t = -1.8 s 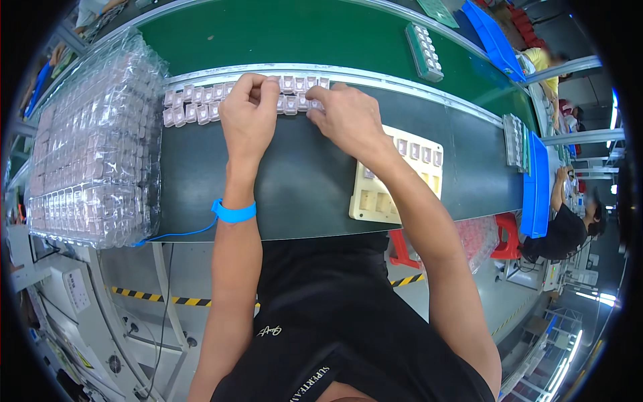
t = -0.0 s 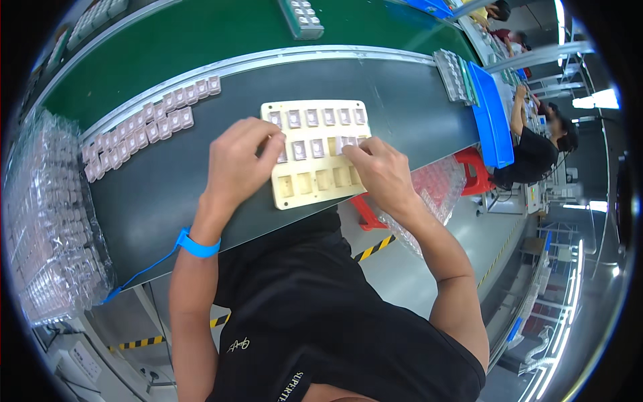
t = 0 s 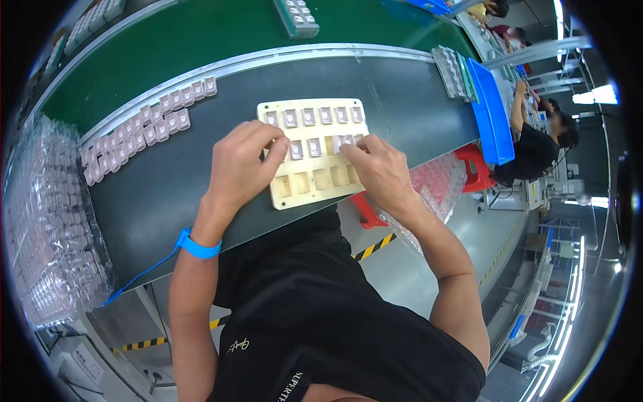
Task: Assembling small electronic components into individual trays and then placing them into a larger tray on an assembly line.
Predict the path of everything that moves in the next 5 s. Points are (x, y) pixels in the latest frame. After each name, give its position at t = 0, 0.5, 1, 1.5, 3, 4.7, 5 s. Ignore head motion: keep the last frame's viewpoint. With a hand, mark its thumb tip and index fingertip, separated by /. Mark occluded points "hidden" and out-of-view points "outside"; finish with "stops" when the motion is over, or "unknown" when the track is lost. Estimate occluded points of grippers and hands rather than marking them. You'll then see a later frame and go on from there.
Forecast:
pair of small pink components: (347, 143) (357, 142) (356, 142) (355, 142) (354, 123) stops
left hand: (278, 135)/(275, 134) (333, 152)/(335, 140) (330, 152)/(331, 147) (332, 149)/(333, 143) (233, 145)/(232, 131) (283, 180)/(282, 176) (285, 176)/(285, 172)
right hand: (358, 159)/(348, 149) (365, 147)/(362, 128) (361, 152)/(360, 133) (350, 153)/(348, 133) (346, 104)/(347, 76) (322, 175)/(317, 165) (329, 173)/(327, 158)

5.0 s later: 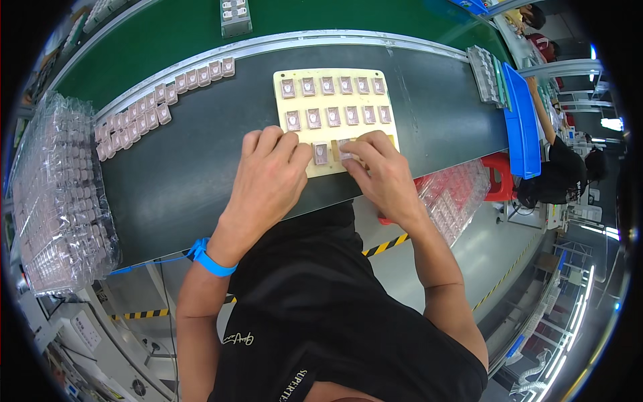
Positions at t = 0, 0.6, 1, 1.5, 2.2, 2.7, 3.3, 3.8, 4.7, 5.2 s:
pair of small pink components: (334, 153) (327, 152) (325, 154) (319, 155) (332, 153) (342, 152) stops
small pink component: hidden hidden hidden hidden hidden (167, 122) hidden hidden (348, 146) (347, 146)
pair of small pink components: hidden hidden hidden hidden (167, 113) (255, 119) (380, 144) stops
left hand: (298, 164)/(299, 160) (293, 162)/(298, 151) (202, 141)/(201, 134) (150, 128)/(148, 119) (156, 128)/(156, 127) (173, 137)/(172, 132) (370, 156)/(374, 154) (362, 153)/(368, 148) (352, 152)/(356, 140) (349, 157)/(352, 137)
right hand: (347, 165)/(346, 149) (332, 164)/(328, 137) (334, 160)/(324, 136) (335, 161)/(323, 133) (177, 114)/(174, 105) (211, 125)/(210, 116) (390, 156)/(393, 149) (386, 157)/(391, 142) (387, 155)/(388, 131) (386, 159)/(387, 132)

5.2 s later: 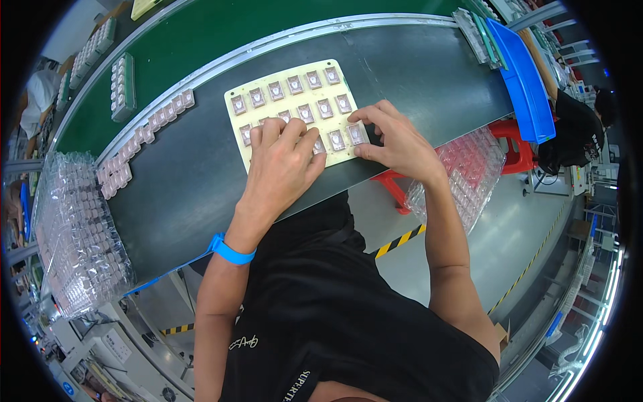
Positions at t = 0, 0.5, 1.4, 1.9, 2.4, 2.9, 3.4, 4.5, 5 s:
cream slotted tray: (295, 118) (296, 124) (317, 111) (296, 106) (290, 114) (290, 116) (296, 114) (286, 108) (286, 108)
narrow green rack of white components: (123, 87) (123, 87) (123, 87) (123, 87) (123, 87) (123, 87) (123, 87) (95, 101) outside
left hand: (317, 157)/(314, 137) (244, 162)/(238, 139) (276, 210)/(269, 204) (304, 196)/(304, 191) (293, 243)/(293, 235) (289, 204)/(284, 196) (300, 230)/(298, 224) (258, 230)/(250, 219) (266, 219)/(260, 205)
right hand: (358, 151)/(355, 122) (360, 153)/(362, 115) (376, 146)/(375, 111) (367, 130)/(360, 93) (356, 129)/(353, 94) (359, 126)/(358, 96) (372, 123)/(367, 97) (114, 105)/(108, 73) (235, 8)/outside

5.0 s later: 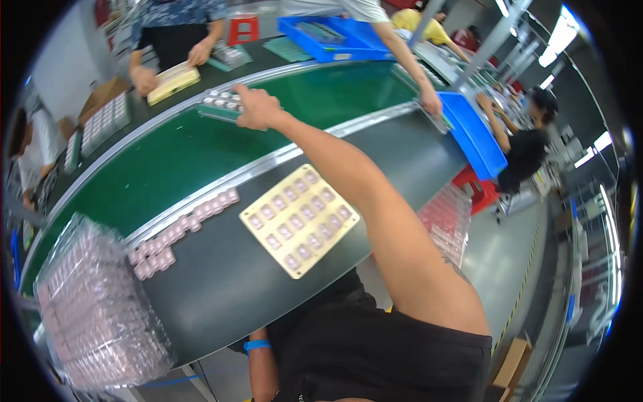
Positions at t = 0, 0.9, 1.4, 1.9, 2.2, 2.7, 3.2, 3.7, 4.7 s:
green cover plate with windows: (286, 49) (286, 49) (286, 49) (286, 49) (286, 49) (286, 49) (289, 49) (288, 47) (301, 58)
narrow green rack of white components: (227, 106) (406, 141) stops
left hand: (276, 304)/(269, 293) (276, 334)/(273, 322) (225, 309)/(222, 301) (229, 311)/(228, 304) (231, 316)/(230, 310) (227, 318)/(226, 310) (225, 321)/(224, 315) (224, 322)/(222, 316) (225, 303)/(224, 296)
right hand: (243, 123)/(237, 89) (411, 160)/(416, 132) (367, 114)/(368, 99) (294, 71)/(300, 62) (286, 68)/(294, 63) (288, 70)/(294, 62) (287, 67)/(292, 60) (287, 63)/(287, 56) (328, 56)/(326, 52)

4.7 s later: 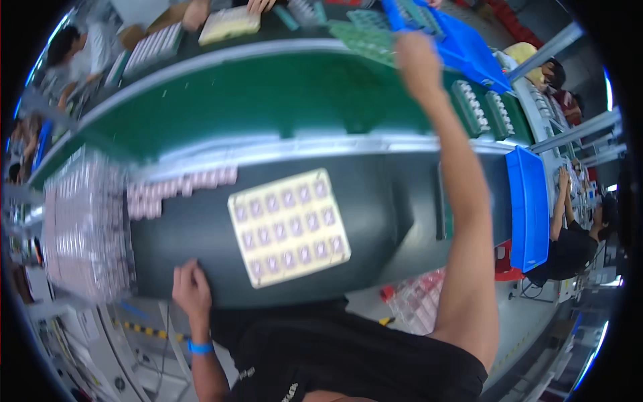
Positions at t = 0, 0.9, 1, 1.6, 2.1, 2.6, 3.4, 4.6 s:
cream slotted tray: (289, 227) (283, 241) (280, 240) (271, 240) (271, 240) (271, 240) hidden hidden
green cover plate with windows: (368, 42) (427, 187) (423, 187) (431, 182) (214, 400) (257, 241) (286, 229) (285, 230)
left hand: (193, 266)/(195, 260) (274, 276)/(250, 237) (269, 271)/(245, 234) (225, 262)/(223, 242) (162, 267)/(204, 244) (209, 227)/(207, 189) (235, 219)/(238, 192) (235, 218)/(240, 193)
right hand: (400, 51)/(400, 46) (469, 142)/(470, 132) (469, 147)/(472, 133) (512, 146)/(497, 147) (303, 372)/(286, 349) (364, 248)/(365, 204) (355, 228)/(358, 210) (355, 227)/(354, 212)

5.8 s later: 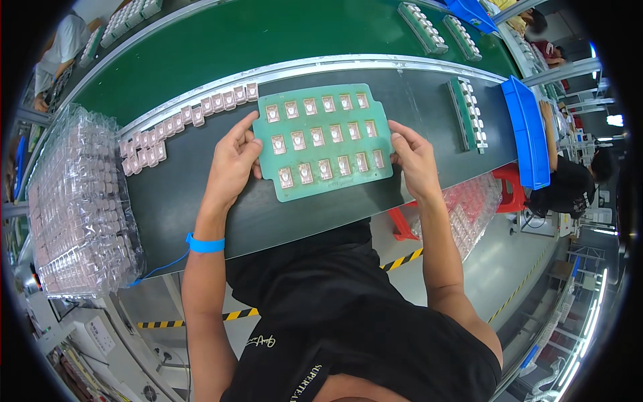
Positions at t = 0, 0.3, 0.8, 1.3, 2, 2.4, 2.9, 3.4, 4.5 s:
cream slotted tray: hidden hidden hidden hidden (299, 186) (301, 109) (195, 46) (166, 55) (190, 44)
green cover plate with windows: (323, 140) (324, 143) (321, 141) (302, 149) (275, 184) (286, 78) (164, 41) (144, 51) (187, 30)
narrow green rack of white components: (423, 28) (423, 28) (423, 28) (423, 28) (423, 28) (423, 28) (423, 28) (423, 28) (378, 20)
left hand: (260, 140)/(257, 116) (257, 141)/(254, 118) (260, 142)/(251, 120) (272, 141)/(263, 120) (271, 143)/(267, 118) (247, 134)/(258, 129) (279, 143)/(282, 135) (278, 150)/(282, 143) (271, 148)/(275, 145)
right hand: (391, 134)/(385, 123) (390, 137)/(384, 126) (385, 137)/(380, 126) (384, 123)/(374, 124) (391, 147)/(377, 133) (390, 92)/(373, 83) (276, 11)/(270, 12) (246, 15)/(246, 17) (379, 47)/(404, 24)

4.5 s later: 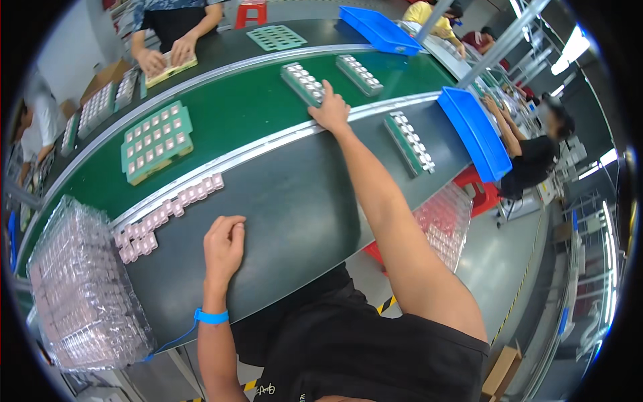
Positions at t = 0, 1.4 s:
narrow green rack of white components: (304, 85) (305, 185)
right hand: (310, 110)/(326, 81) (416, 160)/(440, 143)

